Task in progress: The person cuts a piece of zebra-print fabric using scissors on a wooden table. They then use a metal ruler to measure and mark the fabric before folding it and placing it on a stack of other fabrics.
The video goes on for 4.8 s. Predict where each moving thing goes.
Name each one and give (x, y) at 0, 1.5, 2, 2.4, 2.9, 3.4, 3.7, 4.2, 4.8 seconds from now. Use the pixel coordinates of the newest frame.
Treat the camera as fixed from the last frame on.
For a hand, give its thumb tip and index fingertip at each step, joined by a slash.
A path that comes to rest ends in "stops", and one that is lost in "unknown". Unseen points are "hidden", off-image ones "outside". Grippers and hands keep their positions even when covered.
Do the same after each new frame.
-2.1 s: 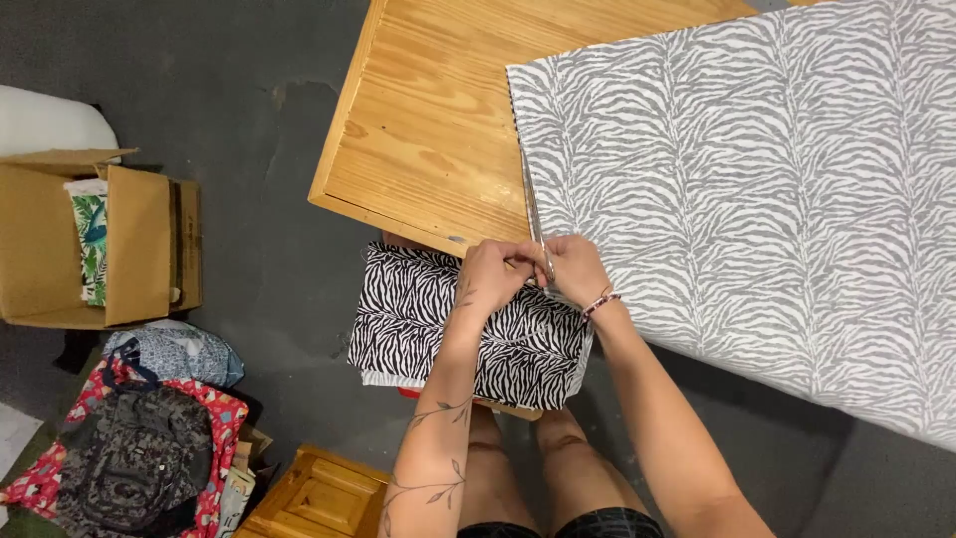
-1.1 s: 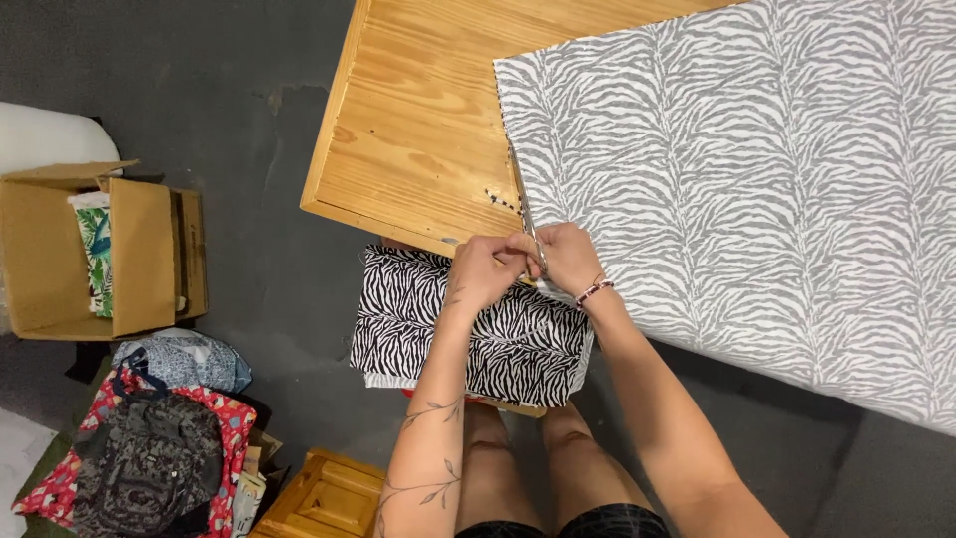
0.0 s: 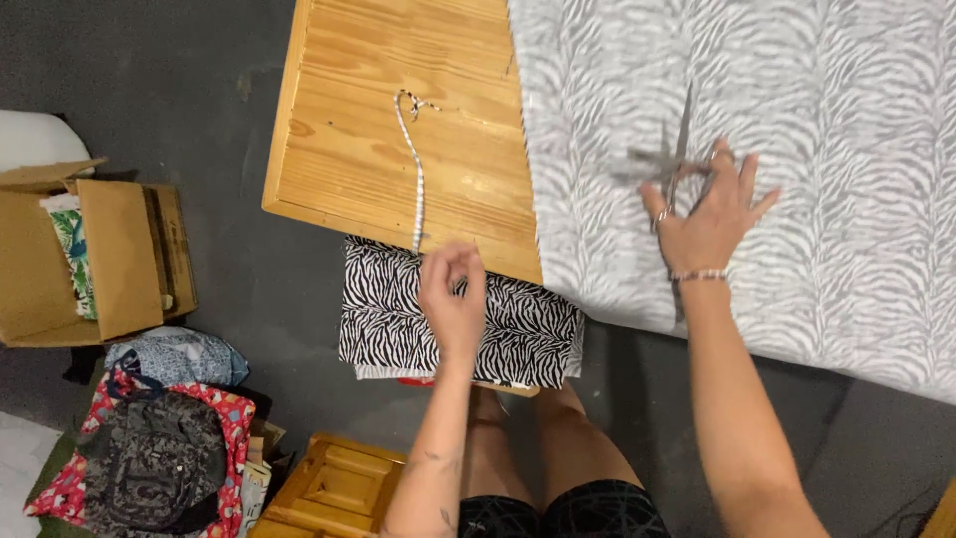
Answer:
large pale zebra-print fabric sheet: (747, 164) (863, 214) (846, 251) (828, 300) (851, 208) (847, 186) (845, 177) (795, 188) (795, 188)
metal scissors: (675, 164) (823, 126) (784, 171) (772, 264) (803, 212) (827, 133) (851, 121) (850, 164) (841, 169)
thin zebra-print fabric strip: (418, 179) (418, 179) (418, 179) (418, 179) (397, 186) (514, 198) (604, 207) stops
left hand: (474, 258)/(476, 251) (627, 409)/(620, 383) (543, 443)/(524, 417) (471, 409)/(453, 390) (421, 211)/(410, 216) unknown
right hand: (642, 188)/(704, 159) (790, 167)/(861, 140) (757, 212)/(819, 200) (739, 294)/(802, 285) (764, 258)/(845, 246) (773, 203)/(841, 186) (821, 171)/(883, 164) (865, 212)/(885, 183) (547, 376)/(546, 366)

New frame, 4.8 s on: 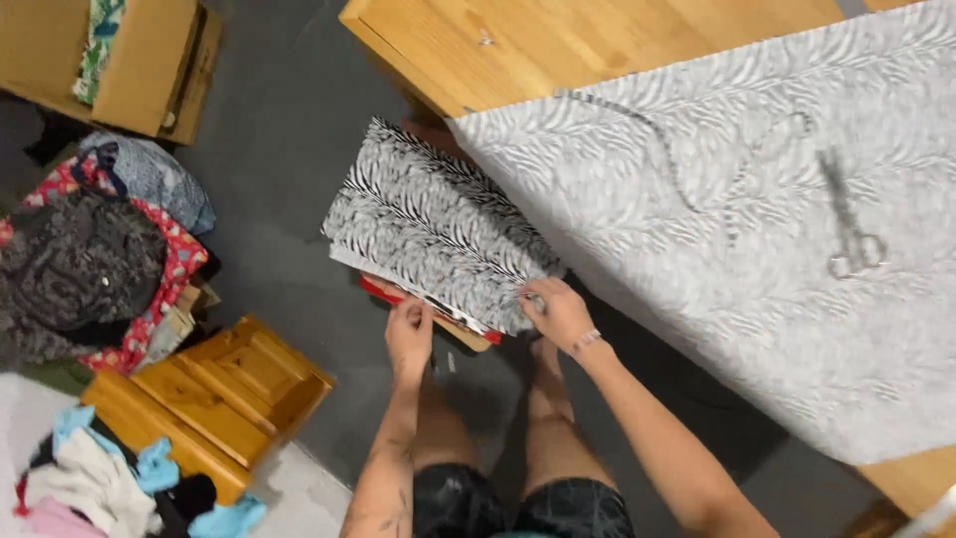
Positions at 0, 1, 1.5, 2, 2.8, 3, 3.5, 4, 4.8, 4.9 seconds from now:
thin zebra-print fabric strip: (660, 138) (660, 138) (660, 138) (660, 138) (660, 138) (660, 138) (660, 138) (660, 138) (660, 138) (722, 197)
folded black-and-white zebra fabric: (441, 227) (387, 289) outside (529, 153) (374, 312) (243, 205) (418, 296) (446, 258) (468, 266) (468, 266)
left hand: (429, 303)/(421, 298) (327, 252)/(338, 215) outside (301, 188)/(328, 168) (251, 217)/(246, 226) (221, 201)/(225, 203) (329, 236)/(324, 236) (383, 201)/(373, 179) (708, 284)/(663, 221) (712, 288)/(667, 219)
right hand: (522, 297)/(524, 289) (460, 314)/(464, 279) (881, 338)/(924, 184) (574, 259)/(558, 224) (446, 356)/(456, 330) (395, 279)/(361, 238) (501, 347)/(505, 344) (500, 268)/(510, 253) (696, 218)/(754, 175) (687, 215)/(707, 186)

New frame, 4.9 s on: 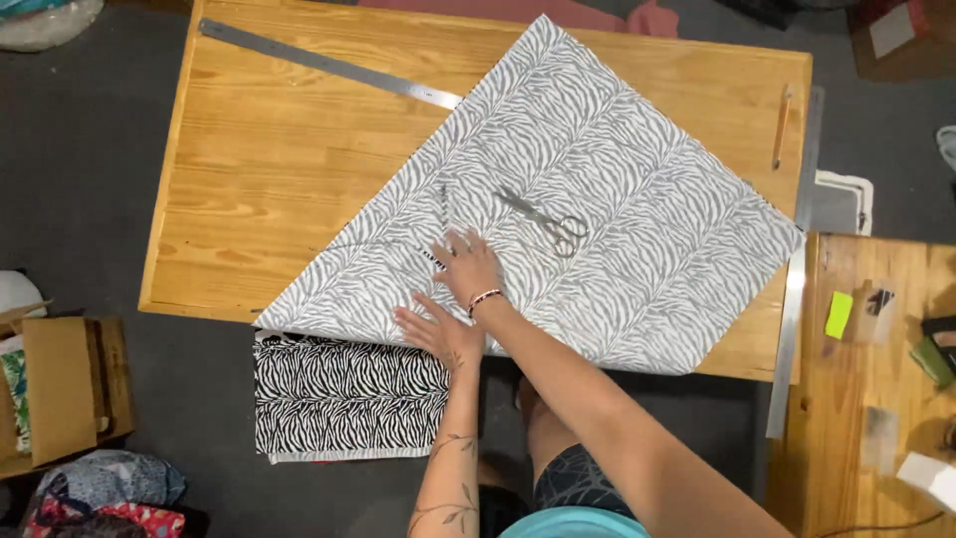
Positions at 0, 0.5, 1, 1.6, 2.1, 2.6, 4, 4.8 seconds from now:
large pale zebra-print fabric sheet: (553, 224) (511, 240) (505, 233) (487, 235) (463, 248) (450, 242) (485, 162) (462, 238)
metal scissors: (545, 221) (545, 221) (545, 221) (556, 235) (588, 281) (598, 293) (672, 385) (690, 448)
thin zebra-print fabric strip: (435, 259) (761, 147) hidden hidden hidden hidden hidden hidden
left hand: (483, 314)/(413, 294) (484, 303)/(396, 279) (476, 295)/(392, 264) (449, 273)/(383, 210) (433, 262)/(428, 169) (327, 151)/(257, 122) (595, 335)/(580, 276) (651, 378)/(642, 370)
right hand: (439, 276)/(440, 249) (798, 142)/(811, 141) (749, 164)/(776, 138) (570, 247)/(571, 244) (582, 302)/(611, 301) (588, 310)/(616, 310) (641, 398)/(664, 415) (663, 468)/(679, 480)

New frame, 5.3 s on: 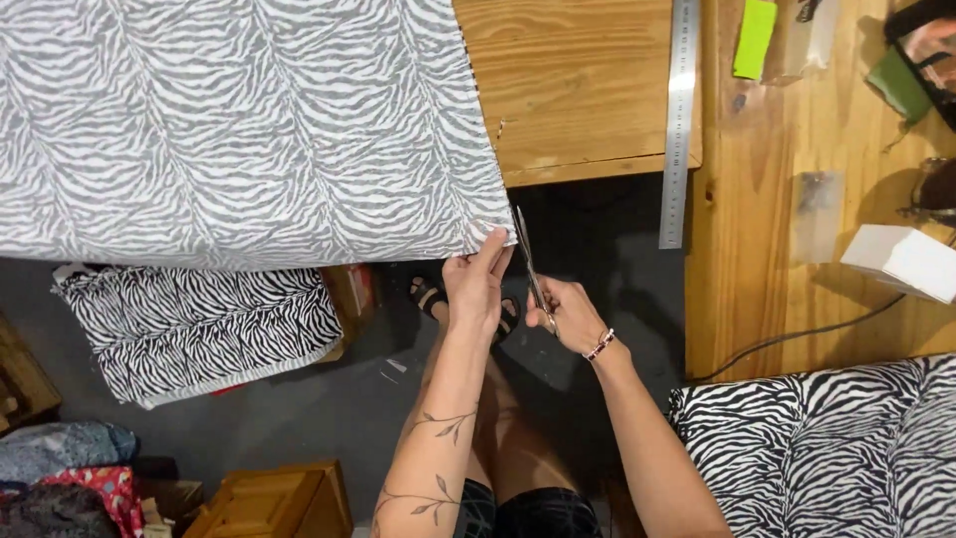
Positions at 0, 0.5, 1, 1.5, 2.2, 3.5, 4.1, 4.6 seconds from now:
large pale zebra-print fabric sheet: (239, 112) (243, 123) (250, 128) (249, 126) (248, 124) (232, 134) (227, 153) (215, 152)
metal scissors: (532, 276) (527, 281) (529, 284) (528, 288) (522, 290) (508, 300) (503, 293) (500, 298)
left hand: (505, 224)/(483, 247) (503, 226)/(489, 243) (503, 225)/(492, 236) (501, 225)/(492, 235) (486, 207)/(487, 239) (478, 241)/(476, 275) (477, 253)/(476, 288) (474, 257)/(475, 296)
right hand: (517, 324)/(531, 311) (510, 332)/(525, 317) (504, 322)/(531, 321) (501, 318)/(531, 327) (497, 330)/(523, 327) (481, 320)/(508, 338) (470, 314)/(498, 327) (468, 316)/(495, 337)

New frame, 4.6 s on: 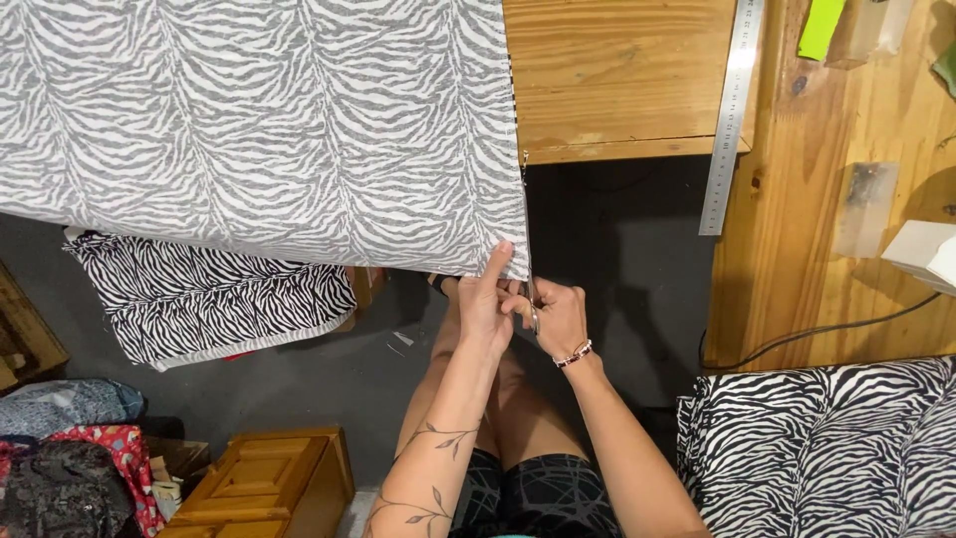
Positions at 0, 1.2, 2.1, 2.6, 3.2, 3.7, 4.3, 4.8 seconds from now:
large pale zebra-print fabric sheet: (254, 112) (256, 121) (256, 121) (257, 143) (259, 152) (258, 142) (234, 94) (234, 108)
metal scissors: (532, 278) (523, 271) (521, 267) (521, 265) (519, 271) (517, 263) (517, 241) (519, 245)
left hand: (513, 236)/(511, 276) (503, 251)/(497, 274) (500, 272)/(498, 278) (507, 300)/(501, 293) (505, 308)/(496, 300) (507, 308)/(497, 300) (515, 316)/(499, 313) (516, 318)/(501, 313)
right hand: (499, 294)/(524, 317) (485, 293)/(514, 304) (491, 302)/(520, 307) (487, 291)/(510, 296) (485, 291)/(507, 310) (483, 293)/(507, 308) (482, 269)/(508, 286) (484, 267)/(509, 290)

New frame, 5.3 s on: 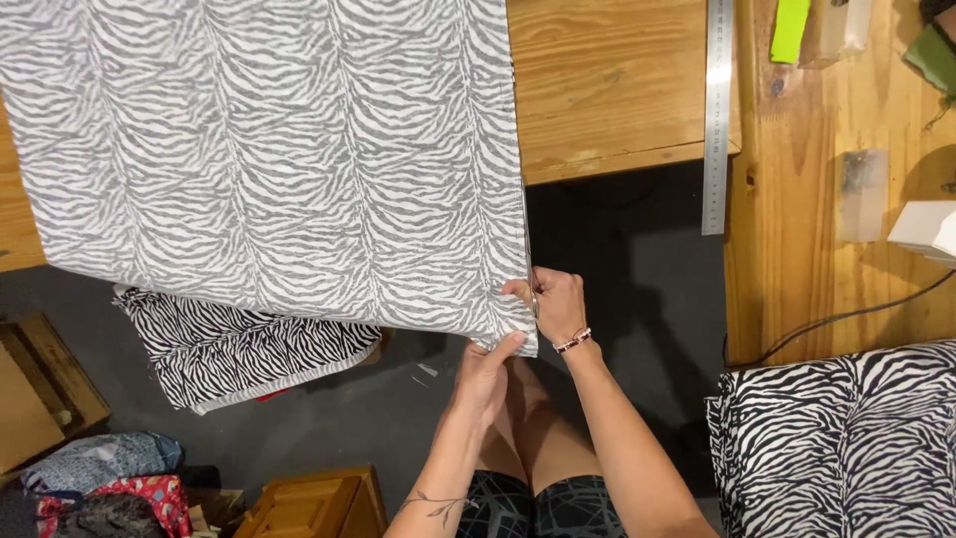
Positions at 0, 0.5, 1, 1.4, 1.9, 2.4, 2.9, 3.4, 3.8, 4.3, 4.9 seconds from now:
large pale zebra-print fabric sheet: (272, 149) (274, 174) (273, 184) (274, 180) (288, 194) (293, 193) (296, 183) (295, 173) stops
metal scissors: (530, 262) (527, 243) (525, 240) (530, 236) (537, 251) (540, 251) (537, 246) (533, 246) (536, 245) (535, 229) (538, 224)
left hand: (534, 324)/(519, 321) (531, 323)/(513, 306) (525, 328)/(512, 321) (525, 332)/(513, 323) (528, 406)/(519, 380) (522, 424)/(510, 378) (523, 418)/(505, 374) (521, 417)/(496, 380) (518, 427)/(501, 387) (516, 439)/(516, 415) (517, 433)/(502, 395)
right hand: (498, 281)/(522, 301) (506, 266)/(516, 279) (490, 257)/(523, 283) (500, 259)/(532, 284) (506, 270)/(537, 290) (510, 265)/(547, 291) (507, 259)/(538, 294) (502, 259)/(531, 290) (504, 264)/(531, 288) (501, 246)/(551, 271) (507, 245)/(542, 282)

